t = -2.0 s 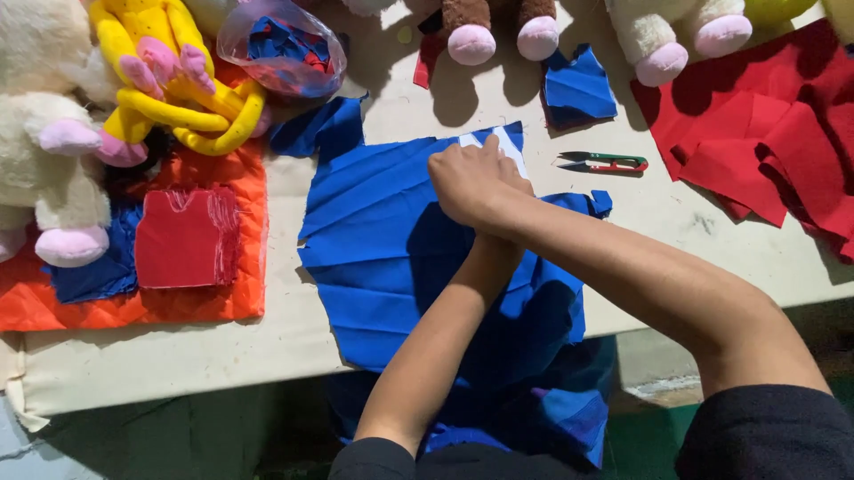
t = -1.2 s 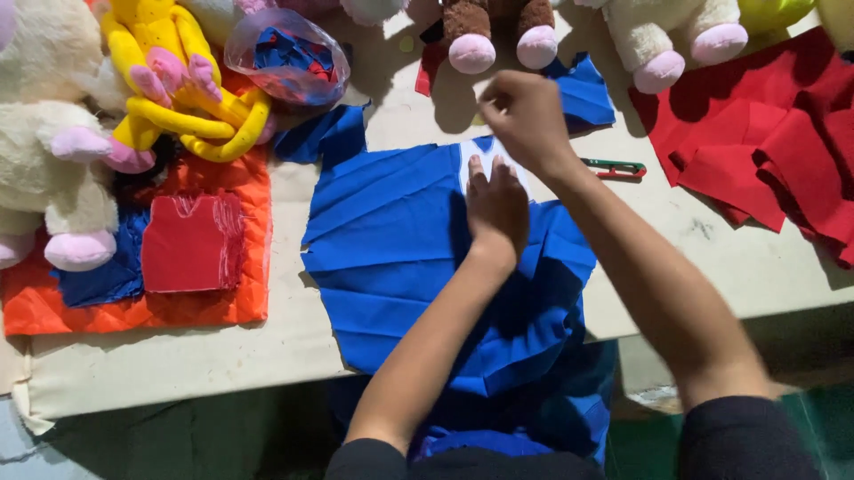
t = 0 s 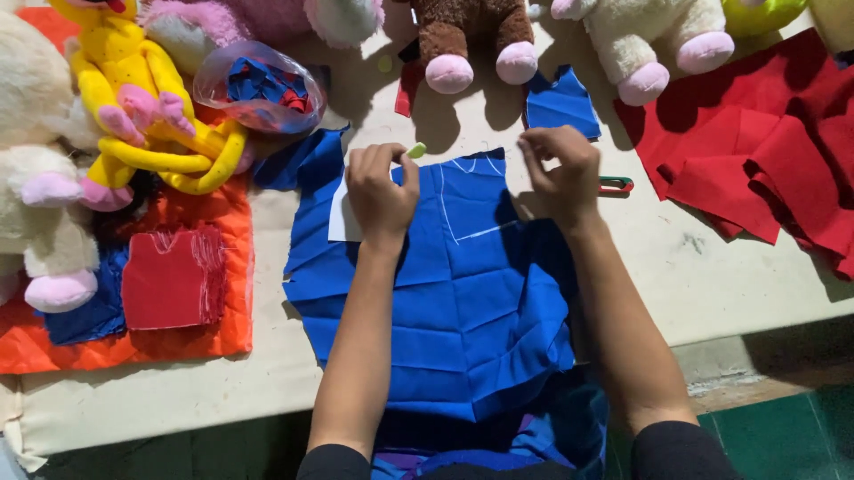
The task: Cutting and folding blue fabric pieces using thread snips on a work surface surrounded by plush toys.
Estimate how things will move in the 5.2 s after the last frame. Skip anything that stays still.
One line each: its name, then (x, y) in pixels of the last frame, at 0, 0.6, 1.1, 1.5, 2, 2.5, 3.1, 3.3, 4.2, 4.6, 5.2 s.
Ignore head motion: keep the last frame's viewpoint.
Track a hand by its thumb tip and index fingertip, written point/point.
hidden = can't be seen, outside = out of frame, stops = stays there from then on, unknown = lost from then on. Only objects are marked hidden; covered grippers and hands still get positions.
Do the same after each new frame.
white paper pattern template: (347, 211) (375, 158) (392, 108) (380, 110) stops
green and red thread snips: (611, 185) (611, 185) (611, 185) (611, 185) (571, 185) (528, 169) (496, 161) (491, 164) (476, 180) (470, 179) (466, 165)
small yellow tailor's chalk: (416, 151) (423, 177) (390, 101) (360, 110) stops
left hand: (406, 159)/(411, 161) (408, 182)/(407, 179) (376, 108)/(377, 111) (458, 159)/(436, 132) (479, 178)/(463, 177) (448, 173)/(471, 167) (450, 168)/(457, 140) (455, 174)/(456, 138) (459, 185)/(463, 147) (455, 175)/(464, 149) (445, 172)/(447, 147)
right hand: (519, 140)/(519, 142) (520, 144)/(522, 143) (517, 145)/(519, 144) (537, 167)/(538, 158) (561, 206)/(558, 185) (517, 170)/(511, 163) (499, 160)/(484, 156) (490, 173)/(474, 165) (480, 170)/(467, 188) (478, 170)/(461, 185) (476, 156)/(465, 177)

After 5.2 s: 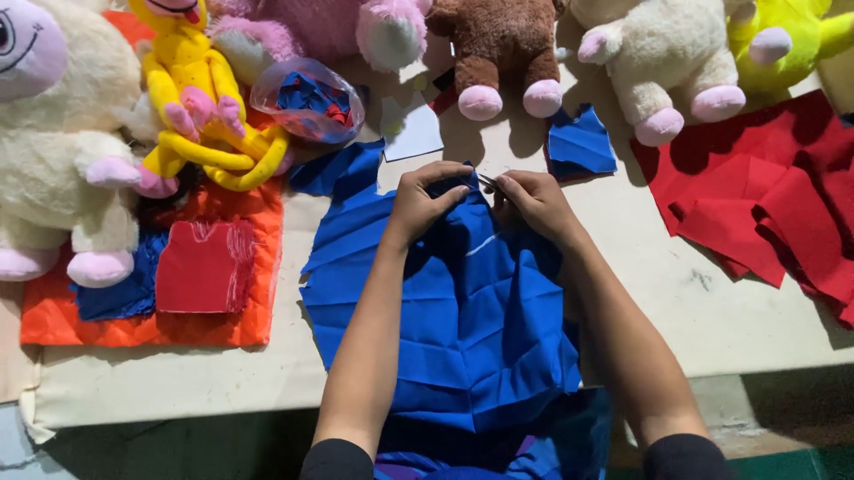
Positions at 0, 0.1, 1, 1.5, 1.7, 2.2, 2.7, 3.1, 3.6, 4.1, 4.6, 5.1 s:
left hand: (469, 190)/(473, 167) (470, 192)/(473, 167) (472, 197)/(473, 169) (472, 200)/(471, 164) (472, 201)/(471, 162) (472, 200)/(470, 159) (469, 204)/(469, 161) (471, 204)/(469, 159) (473, 204)/(472, 157) (476, 205)/(475, 158) stops
right hand: (500, 178)/(487, 196) (501, 181)/(487, 199) (493, 192)/(482, 194) (495, 188)/(487, 193) (492, 189)/(484, 195) (492, 188)/(486, 199) (490, 189)/(483, 200) (486, 187)/(480, 198) stops

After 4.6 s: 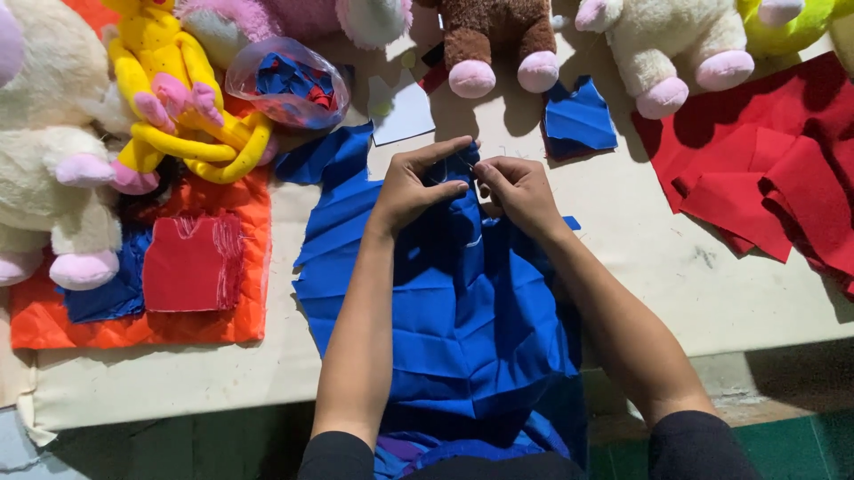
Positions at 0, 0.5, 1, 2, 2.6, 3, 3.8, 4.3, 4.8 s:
green and red thread snips: (479, 175) (478, 178) (478, 178) (477, 178) (477, 179) (478, 178) (500, 176) (496, 170) (505, 155)
left hand: (474, 190)/(470, 135) (475, 191)/(471, 133) (474, 193)/(470, 134) (477, 200)/(472, 131) (478, 201)/(471, 130) (479, 204)/(473, 132) (447, 154)/(443, 131) (295, 72)/(294, 49) (476, 183)/(462, 187)
right hand: (481, 162)/(470, 171) (479, 163)/(467, 174) (479, 162)/(468, 173) (479, 163)/(470, 181) (478, 164)/(472, 185) (478, 164)/(476, 188) (474, 172)/(474, 161) (484, 174)/(472, 173) (491, 160)/(486, 155)

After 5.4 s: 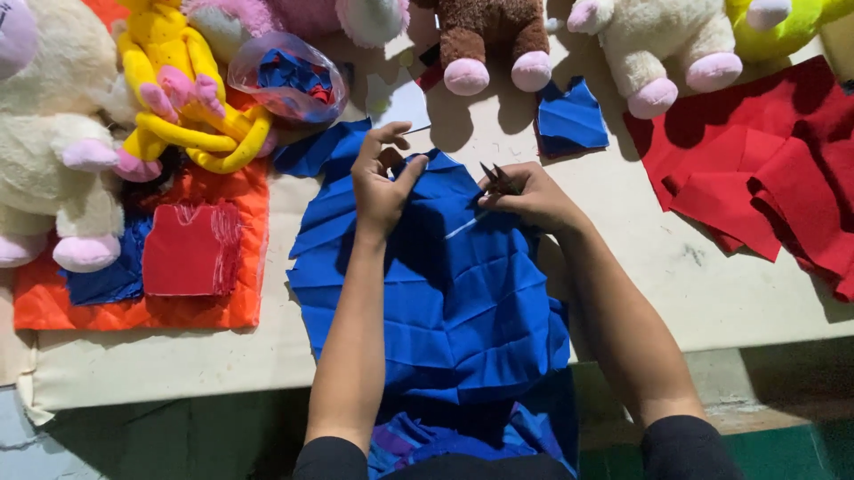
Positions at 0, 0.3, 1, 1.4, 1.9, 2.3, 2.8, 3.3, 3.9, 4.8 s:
large blue fabric piece: (434, 280) (433, 281) (433, 281) (434, 281) (433, 282) (433, 279) (419, 258) (421, 266) (421, 267) (415, 264)
green and red thread snips: (499, 180) (500, 184) (504, 195) (515, 205) (513, 151) (526, 140) (504, 173) (519, 165) (522, 185) (494, 192)
left hand: (428, 157)/(408, 123) (413, 149)/(401, 127) (413, 150)/(401, 130) (437, 160)/(417, 129) (462, 176)/(450, 139) (439, 168)/(431, 165) (415, 115)/(404, 96) (499, 237)/(466, 169) (501, 235)/(490, 170) (498, 241)/(476, 157)
right hand: (478, 205)/(473, 195) (485, 201)/(481, 198) (484, 213)/(484, 219) (487, 233)/(497, 232) (477, 174)/(478, 167) (495, 156)/(494, 153) (476, 203)/(486, 196) (498, 193)/(493, 186) (514, 206)/(512, 194) (498, 181)/(516, 198)

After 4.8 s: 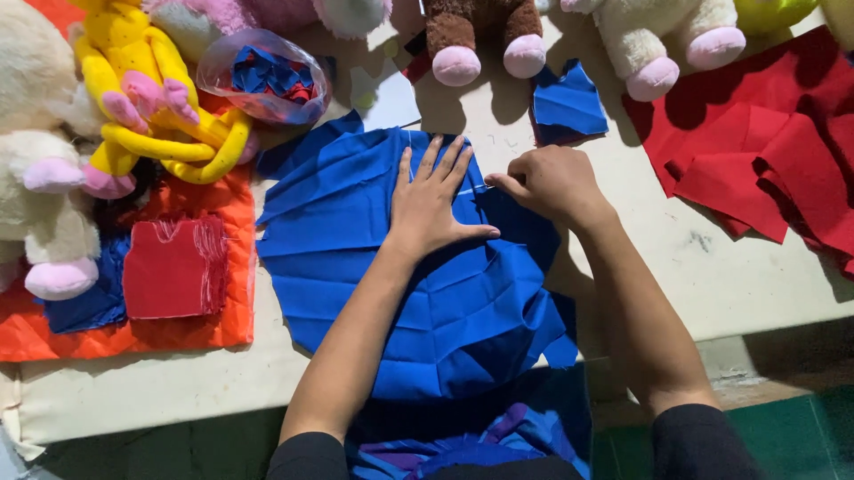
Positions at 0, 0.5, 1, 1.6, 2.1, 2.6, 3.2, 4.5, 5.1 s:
right hand: (495, 174)/(515, 190) (493, 173)/(514, 187) (495, 172)/(517, 187) (491, 174)/(515, 188) (489, 173)/(515, 188) (487, 174)/(515, 187) (500, 169)/(525, 190) (488, 173)/(497, 179) (485, 173)/(498, 178)

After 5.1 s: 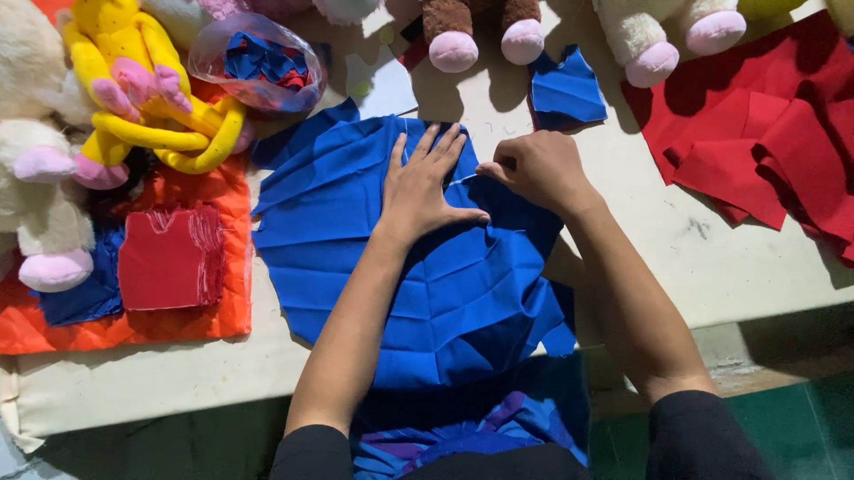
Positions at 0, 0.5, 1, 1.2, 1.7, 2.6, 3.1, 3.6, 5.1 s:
green and red thread snips: (478, 173) (477, 175) (489, 172) (479, 173) (467, 176) (459, 179) (452, 180) (449, 183) (444, 181)
left hand: (487, 221)/(466, 139) (488, 222)/(465, 138) (472, 225)/(449, 144) (473, 225)/(450, 142) (473, 224)/(451, 141) (471, 224)/(450, 140) (464, 223)/(450, 139) (462, 223)/(451, 140) (452, 229)/(435, 152)
right hand: (484, 162)/(497, 167) (483, 166)/(496, 171) (496, 158)/(508, 164) (485, 162)/(497, 171) (473, 164)/(484, 171) (464, 167)/(480, 173) (460, 172)/(475, 175) (456, 173)/(474, 179) (447, 170)/(466, 181)

